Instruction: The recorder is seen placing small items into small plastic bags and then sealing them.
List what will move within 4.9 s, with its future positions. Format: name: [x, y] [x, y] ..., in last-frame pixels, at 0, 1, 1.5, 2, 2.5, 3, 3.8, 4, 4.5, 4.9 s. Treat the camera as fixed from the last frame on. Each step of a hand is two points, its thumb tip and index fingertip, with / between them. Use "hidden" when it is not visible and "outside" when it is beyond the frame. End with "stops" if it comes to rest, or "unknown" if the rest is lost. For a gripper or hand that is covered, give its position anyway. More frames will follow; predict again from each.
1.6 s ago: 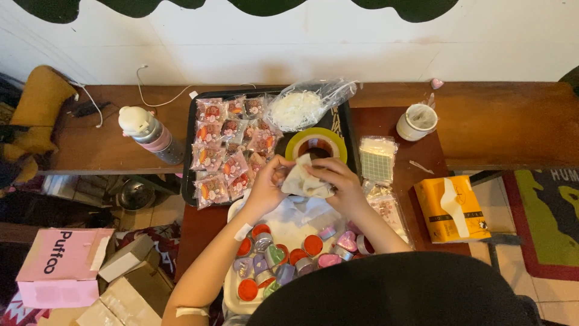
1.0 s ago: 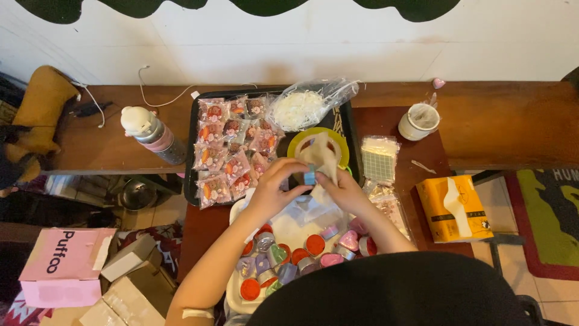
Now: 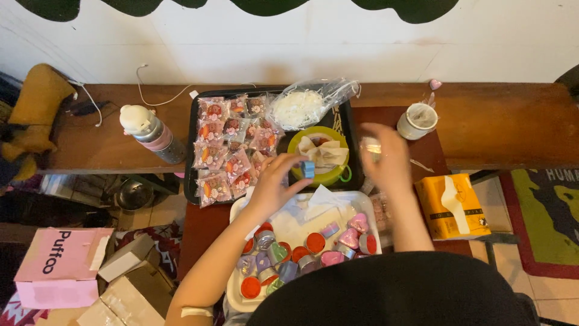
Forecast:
blue heart-shaped candle: [308, 169] hidden hidden hidden [323, 157] [312, 178] [321, 164] stops
small clear printed plastic bag: hidden [375, 145] [380, 146] [388, 135] [341, 153] [303, 176] [297, 171] [300, 174] [303, 183] [302, 183]
left hand: [311, 183]/[305, 159] [382, 178]/[372, 162] [381, 166]/[378, 164] [382, 169]/[374, 161] [309, 144]/[329, 142] [310, 185]/[306, 164] [293, 165]/[294, 149] [297, 169]/[297, 160] [302, 176]/[307, 175] [302, 175]/[306, 178]
right hand: [364, 144]/[366, 128] [385, 135]/[386, 134] [387, 135]/[389, 135] [411, 133]/[406, 130] [365, 145]/[350, 140] [308, 195]/[310, 167] [323, 177]/[324, 152] [321, 178]/[323, 153] [323, 177]/[323, 152] [327, 174]/[325, 151]

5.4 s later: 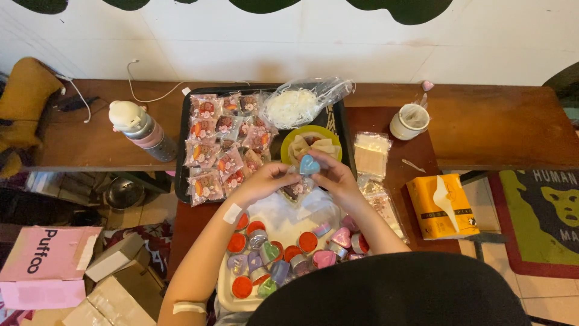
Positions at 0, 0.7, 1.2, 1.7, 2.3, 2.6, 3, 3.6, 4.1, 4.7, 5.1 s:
blue heart-shaped candle: [309, 165] [307, 172] [297, 169] [303, 172] [302, 172] [304, 174] [304, 176] [304, 180] [303, 178] [219, 138] [218, 140]
small clear printed plastic bag: [297, 185] [299, 185] [295, 175] [302, 171] [302, 172] [303, 173] [304, 176] [304, 179] [303, 177] [219, 138] [218, 140]
left hand: [297, 180]/[301, 178] [297, 177]/[303, 176] [296, 174]/[301, 165] [292, 164]/[295, 155] [293, 166]/[298, 150] [295, 167]/[299, 155] [291, 165]/[297, 153] [291, 165]/[291, 161] [292, 166]/[294, 159] [203, 130]/[201, 128] [226, 132]/[224, 128]
right hand: [312, 177]/[309, 152] [320, 174]/[311, 160] [311, 177]/[305, 170] [318, 169]/[321, 153] [322, 167]/[321, 158] [317, 170]/[315, 159] [319, 170]/[321, 156] [316, 170]/[318, 166] [318, 169]/[317, 158] [326, 161]/[322, 145] [326, 160]/[326, 155]

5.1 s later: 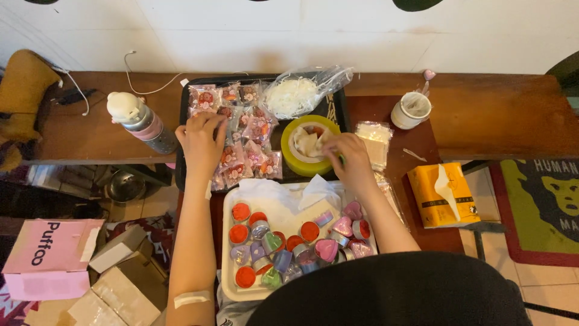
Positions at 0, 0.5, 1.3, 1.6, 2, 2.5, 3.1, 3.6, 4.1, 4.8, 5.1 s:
crumpled beige tissue: [310, 143] [322, 149] [326, 140] [313, 156] [315, 166] [311, 165] [312, 161] [316, 165] [316, 166] stops
lilac-pink heart-shaped candle: [323, 218] [325, 218] [305, 161] [299, 157] [306, 164] [302, 164] [302, 160] [302, 158] [301, 158] [307, 172] [307, 166]
left hand: [225, 124]/[223, 120] [322, 225]/[335, 207] [304, 175]/[307, 157] [295, 165]/[292, 153] [300, 170]/[297, 164] [300, 171]/[296, 164] [300, 170]/[295, 163] [299, 168]/[294, 159] [300, 168]/[294, 156] [303, 175]/[305, 166] [306, 175]/[302, 159]
right hand: [326, 152]/[326, 147] [350, 140]/[343, 136] [341, 147]/[335, 135] [313, 172]/[310, 148] [304, 182]/[303, 148] [307, 176]/[301, 148] [310, 170]/[306, 162] [310, 170]/[308, 158] [308, 170]/[308, 158] [316, 169]/[306, 162] [312, 167]/[304, 157]

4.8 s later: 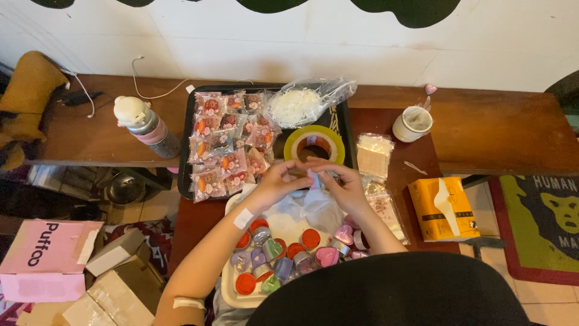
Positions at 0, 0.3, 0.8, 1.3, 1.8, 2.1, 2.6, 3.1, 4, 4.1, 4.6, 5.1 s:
crumpled beige tissue: [321, 178] [322, 177] [324, 173] [321, 179] [324, 181] [326, 178] [324, 178] [324, 182] [340, 139] [312, 151] [329, 156] [329, 156]
lilac-pink heart-shaped candle: [312, 178] [313, 173] [310, 169] [313, 170] [315, 170] [314, 171] [311, 175] [307, 169] [301, 157] stops
left hand: [308, 182]/[310, 172] [311, 181]/[307, 166] [308, 178]/[297, 158] [308, 181]/[306, 166] [309, 180]/[303, 165] [312, 188]/[300, 152] [307, 187]/[306, 154] [317, 197]/[313, 162] [301, 166]/[291, 145] [301, 167]/[292, 146] [298, 166]/[298, 145] [296, 167]/[300, 149]
right hand: [321, 176]/[311, 168] [317, 173]/[309, 163] [315, 177]/[313, 155] [316, 180]/[309, 163] [316, 181]/[312, 172] [317, 183]/[317, 179] [316, 185]/[315, 177] [318, 182]/[314, 181] [340, 163]/[346, 146] [324, 169]/[322, 149] [364, 160]/[367, 151] [370, 163]/[371, 162]

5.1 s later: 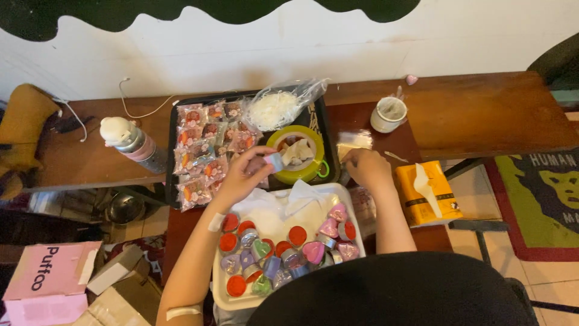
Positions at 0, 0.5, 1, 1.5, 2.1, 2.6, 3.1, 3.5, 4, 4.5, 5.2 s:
lilac-pink heart-shaped candle: [273, 162] [290, 158] [306, 154] [322, 150] [291, 182] [298, 186] [320, 165] [314, 169] [307, 177] [310, 176] [310, 165]
small pink printed plastic bag: hidden [346, 144] [367, 133] [343, 132] [306, 154] [294, 185] [281, 176] [293, 192] [293, 196] [291, 192] [288, 187]
left hand: [271, 170]/[274, 153] [350, 174]/[351, 162] [348, 164]/[342, 156] [323, 156]/[322, 140] [287, 182]/[296, 170] [299, 199]/[298, 174] [281, 175]/[261, 144] [290, 193]/[286, 158] [293, 198]/[292, 165] [290, 192]/[290, 164] [284, 184]/[287, 175]
right hand: [347, 161]/[348, 160] [358, 140]/[359, 136] [375, 129]/[380, 128] [359, 135]/[361, 138] [316, 165]/[319, 167] [296, 200]/[300, 176] [311, 177]/[319, 154] [314, 172]/[318, 160] [319, 172]/[307, 166] [320, 170]/[310, 165] [311, 171]/[316, 159]

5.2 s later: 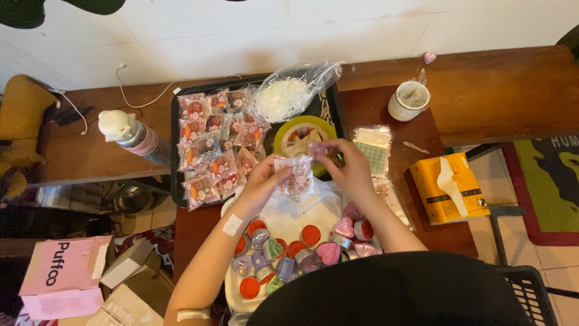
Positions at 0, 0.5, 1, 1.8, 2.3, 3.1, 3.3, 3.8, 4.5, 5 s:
lilac-pink heart-shaped candle: [317, 150] [312, 157] [310, 164] [298, 171] [302, 174] [300, 173] [301, 176] [305, 180] [234, 138] [236, 133]
small pink printed plastic bag: [294, 175] [294, 174] [302, 179] [296, 170] [302, 168] [300, 172] [301, 175] [305, 179] [233, 137] [236, 133]
left hand: [290, 171]/[292, 162] [292, 172]/[290, 167] [299, 179]/[298, 172] [293, 174]/[292, 159] [290, 171]/[286, 151] [289, 170]/[284, 148] [292, 170]/[289, 161] [289, 170]/[289, 163] [215, 133]/[216, 126] [213, 131]/[203, 121]
right hand: [318, 158]/[323, 144] [319, 162]/[320, 149] [322, 164]/[322, 154] [314, 171]/[307, 161] [315, 168]/[319, 151] [314, 169]/[312, 162] [315, 167]/[316, 162] [315, 167]/[316, 162] [327, 153]/[326, 141] [323, 154]/[330, 133]

